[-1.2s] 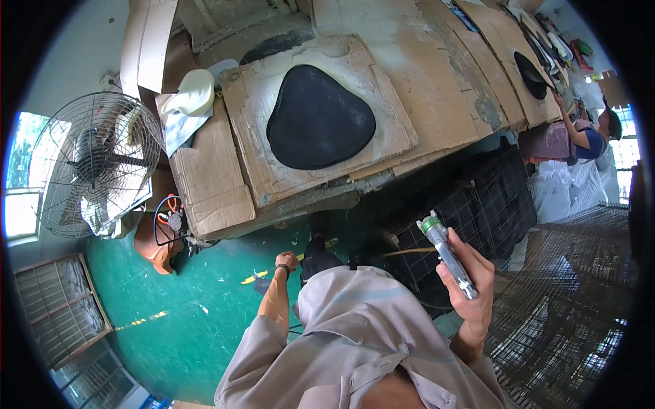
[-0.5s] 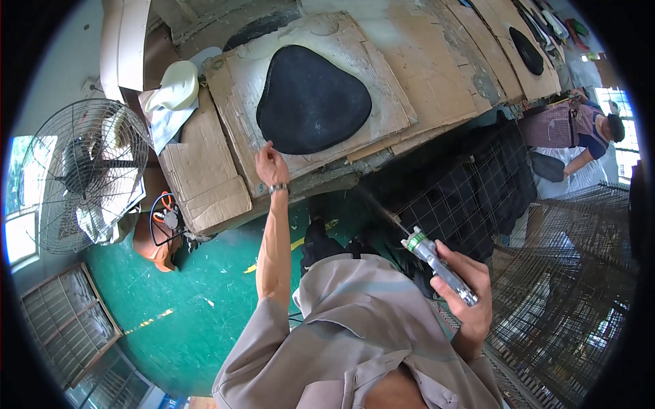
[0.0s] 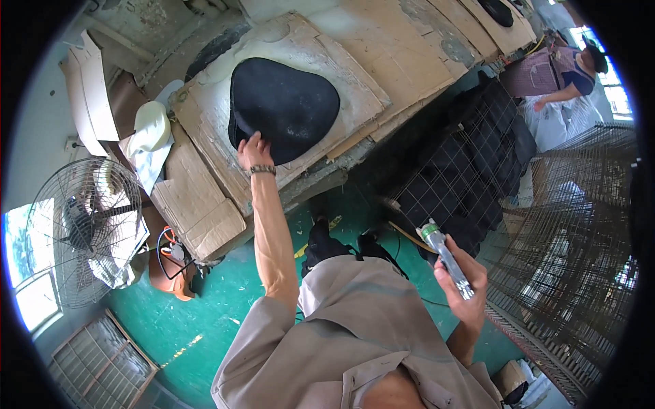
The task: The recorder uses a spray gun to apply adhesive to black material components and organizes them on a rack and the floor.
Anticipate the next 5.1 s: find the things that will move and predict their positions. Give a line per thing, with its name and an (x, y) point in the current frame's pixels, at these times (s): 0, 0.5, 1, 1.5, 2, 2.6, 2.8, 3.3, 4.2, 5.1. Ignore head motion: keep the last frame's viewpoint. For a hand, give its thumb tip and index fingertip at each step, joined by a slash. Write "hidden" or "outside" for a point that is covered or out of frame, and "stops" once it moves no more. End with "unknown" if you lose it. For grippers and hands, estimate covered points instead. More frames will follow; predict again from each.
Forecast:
metal spray gun with green collar: (446, 260) (446, 273) (459, 286) (475, 276) (469, 272) (422, 231) (437, 244) (472, 231) (444, 224) (431, 232)
black triangular fabric piece: (281, 108) (457, 88) (509, 202) (494, 210) stops
left hand: (257, 133)/(253, 131) (392, 73)/(395, 58) (507, 175)/(510, 176) (409, 201)/(409, 197) (286, 169)/(287, 162) (295, 173)/(294, 164) (290, 193)/(291, 182) (307, 267)/(309, 265) (300, 251)/(300, 246) (256, 160)/(249, 156)
right hand: (439, 270)/(450, 238) (444, 287)/(455, 260) (453, 294)/(466, 282) (468, 285)/(482, 265) (464, 284)/(470, 248) (417, 244)/(419, 201) (434, 256)/(435, 215) (465, 244)/(467, 205) (443, 234)/(440, 190) (428, 252)/(426, 209)

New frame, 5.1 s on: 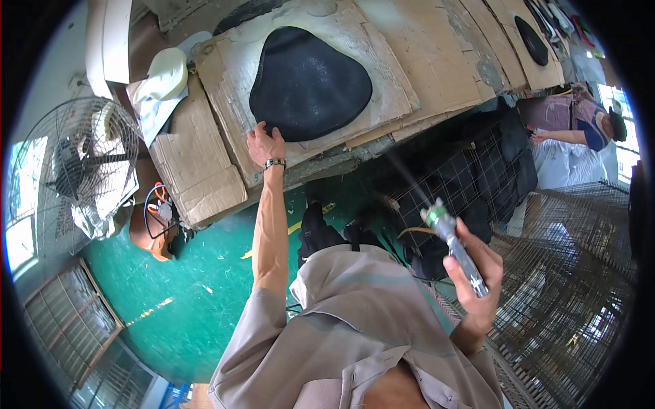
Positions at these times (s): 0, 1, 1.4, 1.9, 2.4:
metal spray gun with green collar: (456, 248) (447, 282) (446, 291) (459, 287) (469, 279)
black triangular fabric piece: (308, 87) (511, 74) (493, 221) (436, 214) (436, 214)
left hand: (274, 130)/(266, 124) (468, 38)/(463, 27) (478, 186)/(484, 183) (388, 195)/(387, 192) (296, 206)/(297, 200)
right hand: (447, 266)/(458, 226) (439, 297)/(459, 270) (438, 303)/(456, 283) (448, 299)/(467, 274) (464, 293)/(475, 258)

